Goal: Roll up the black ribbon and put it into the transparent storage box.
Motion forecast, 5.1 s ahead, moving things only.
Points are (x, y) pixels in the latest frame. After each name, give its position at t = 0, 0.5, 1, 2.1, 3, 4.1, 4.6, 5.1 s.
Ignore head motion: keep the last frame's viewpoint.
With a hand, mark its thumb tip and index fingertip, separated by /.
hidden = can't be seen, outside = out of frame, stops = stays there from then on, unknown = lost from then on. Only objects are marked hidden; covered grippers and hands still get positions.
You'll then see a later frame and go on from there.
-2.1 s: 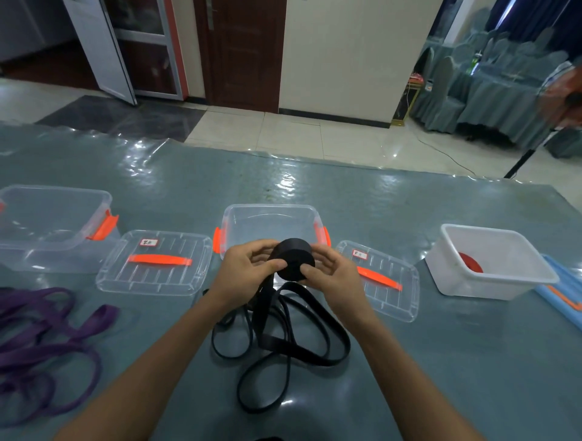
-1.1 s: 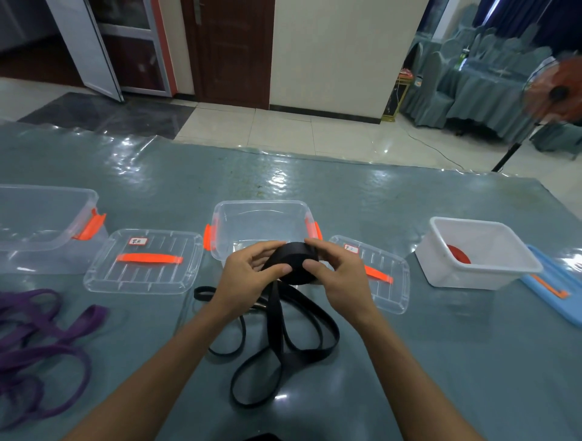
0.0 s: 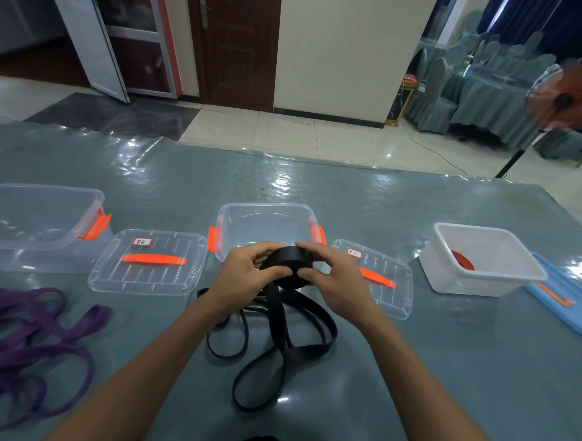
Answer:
wide black ribbon: (291, 269) (295, 235) (280, 234) (144, 203) (255, 235) (285, 286) (269, 263) (263, 253)
left hand: (289, 269)/(291, 248) (292, 240)/(291, 216) (287, 242)/(281, 218) (131, 205)/(121, 199) (247, 242)/(243, 228) (275, 295)/(274, 278) (255, 262)/(259, 242) (254, 253)/(254, 231)
right hand: (301, 271)/(297, 244) (312, 243)/(318, 216) (306, 352)/(299, 332) (309, 327)/(295, 315) (325, 332)/(320, 305) (294, 288)/(283, 256) (279, 267)/(282, 238) (274, 263)/(274, 234)

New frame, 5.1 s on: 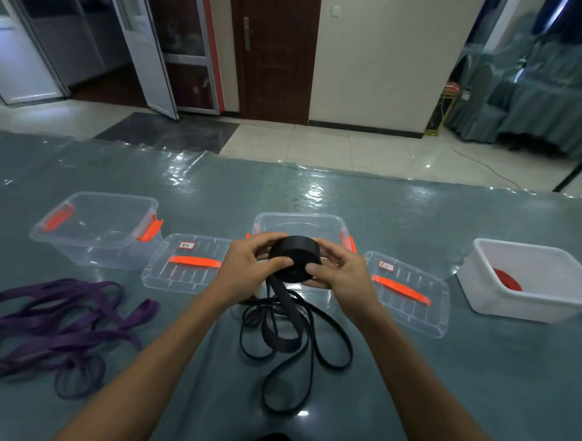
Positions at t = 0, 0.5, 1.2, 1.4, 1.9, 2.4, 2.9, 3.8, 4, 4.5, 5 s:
wide black ribbon: (295, 260) (292, 253) (290, 277) (292, 263) (283, 272) (279, 268) (280, 255) (283, 261) (283, 261) (287, 255) (293, 241)
left hand: (287, 260)/(287, 239) (282, 259)/(283, 237) (281, 272)/(282, 255) (277, 265)/(278, 248) (275, 267)/(278, 257) (271, 266)/(274, 248) (270, 246)/(274, 231) (278, 245)/(282, 236) (276, 242)/(282, 236) (281, 238)/(287, 227) (284, 229)/(281, 225)
right hand: (305, 270)/(306, 243) (309, 251)/(308, 230) (299, 275)/(278, 250) (304, 266)/(297, 236) (297, 268)/(283, 244) (293, 267)/(285, 242) (294, 257)/(295, 226) (282, 276)/(290, 232) (287, 276)/(287, 232) (288, 270)/(289, 225) (286, 249)/(298, 223)

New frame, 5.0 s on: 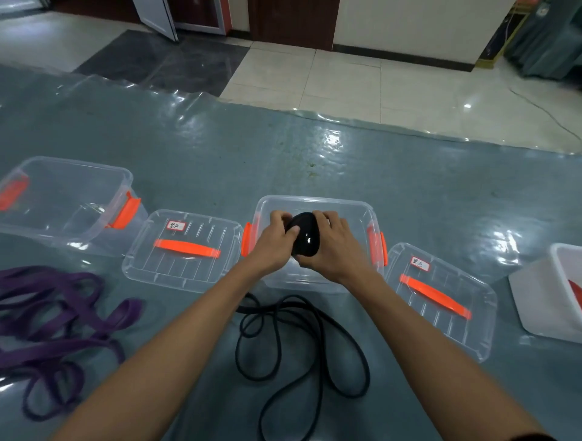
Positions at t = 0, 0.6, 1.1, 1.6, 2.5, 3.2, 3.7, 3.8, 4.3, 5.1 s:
wide black ribbon: (305, 235) (296, 248) (308, 251) (296, 247) stops
narrow black ribbon: (300, 357) (300, 357) (300, 357) (295, 357) (301, 352) (308, 349) (298, 344) (297, 343) (299, 325) (301, 309)
left hand: (294, 225)/(290, 216) (289, 249)/(288, 243) (302, 242)/(302, 246) (302, 345)/(312, 330) (361, 374)/(372, 352) (332, 348)/(332, 340) (305, 350)/(312, 346) (305, 350)/(312, 341) (296, 340)/(301, 331) (277, 345)/(285, 327)
right hand: (295, 256)/(312, 217) (297, 269)/(303, 236) (319, 247)/(316, 236) (335, 364)/(338, 342) (392, 395)/(374, 382) (367, 368)/(371, 355) (332, 339)/(330, 340) (322, 335)/(320, 340) (301, 334)/(299, 337) (297, 349)/(294, 334)

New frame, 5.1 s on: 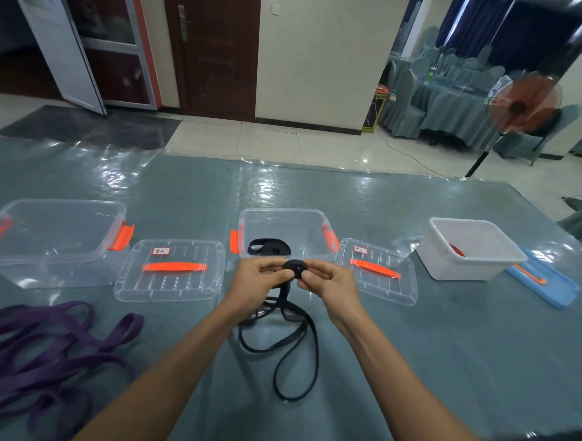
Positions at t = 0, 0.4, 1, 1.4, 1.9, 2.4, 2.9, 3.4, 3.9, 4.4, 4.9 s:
narrow black ribbon: (291, 277) (292, 288) (302, 276) (303, 287) (304, 287) (305, 294) (301, 291) (304, 293) (312, 286) (314, 290) (316, 284)
left hand: (290, 274)/(293, 262) (293, 285)/(296, 283) (299, 275)/(299, 258) (300, 283)/(307, 269) (302, 283)/(308, 270) (301, 294)/(310, 279) (297, 290)/(301, 272) (301, 294)/(305, 283) (304, 285)/(310, 277) (311, 285)/(318, 278) (305, 280)/(312, 267)
right hand: (303, 276)/(299, 265) (297, 288)/(290, 282) (312, 280)/(310, 273) (308, 287)/(303, 281) (311, 289)/(305, 282) (311, 292)/(304, 280) (310, 292)/(304, 271) (311, 293)/(308, 271) (322, 289)/(318, 278) (322, 291)/(316, 271) (324, 285)/(325, 263)

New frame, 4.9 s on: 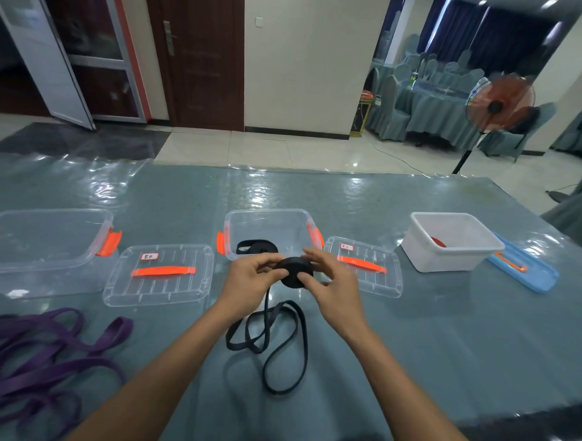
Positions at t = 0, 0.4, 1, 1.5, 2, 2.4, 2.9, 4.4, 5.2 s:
narrow black ribbon: (295, 274) (298, 266) (290, 273) (294, 278) (287, 282) (292, 268) (289, 270) (286, 291) (290, 271)
left hand: (285, 271)/(290, 258) (287, 267)/(288, 256) (282, 269)/(284, 257) (289, 273)/(290, 259) (283, 279)/(282, 277) (284, 268)/(287, 256) (281, 268)/(284, 256) (283, 286)/(287, 280) (281, 272)/(286, 256)
right hand: (302, 274)/(301, 253) (306, 270)/(310, 252) (303, 277)/(303, 261) (306, 276)/(291, 255) (300, 279)/(283, 265) (305, 268)/(296, 248) (305, 266)/(296, 253) (293, 286)/(286, 278) (304, 272)/(300, 260)

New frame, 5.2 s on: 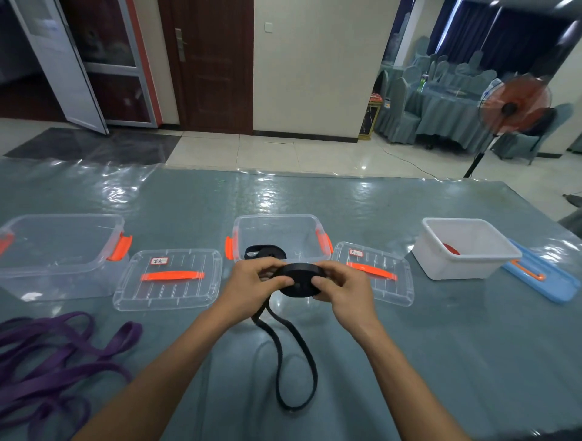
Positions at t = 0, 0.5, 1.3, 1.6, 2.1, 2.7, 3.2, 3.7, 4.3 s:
narrow black ribbon: (299, 280) (303, 281) (310, 242) (320, 224) (313, 213) (296, 194) (279, 175) (234, 182) (202, 175)
left hand: (290, 280)/(295, 264) (291, 284)/(297, 265) (294, 243)/(297, 232) (303, 224)/(304, 216) (296, 215)/(296, 207) (279, 197)/(279, 188) (262, 180)/(261, 173) (235, 185)/(235, 177) (196, 184)/(202, 182)
right hand: (313, 281)/(310, 268) (313, 286)/(311, 272) (330, 260)/(336, 244) (281, 262)/(283, 254) (281, 272)/(281, 276) (297, 338)/(290, 332) (259, 312)/(262, 289) (266, 319)/(264, 320) (300, 321)/(300, 318)

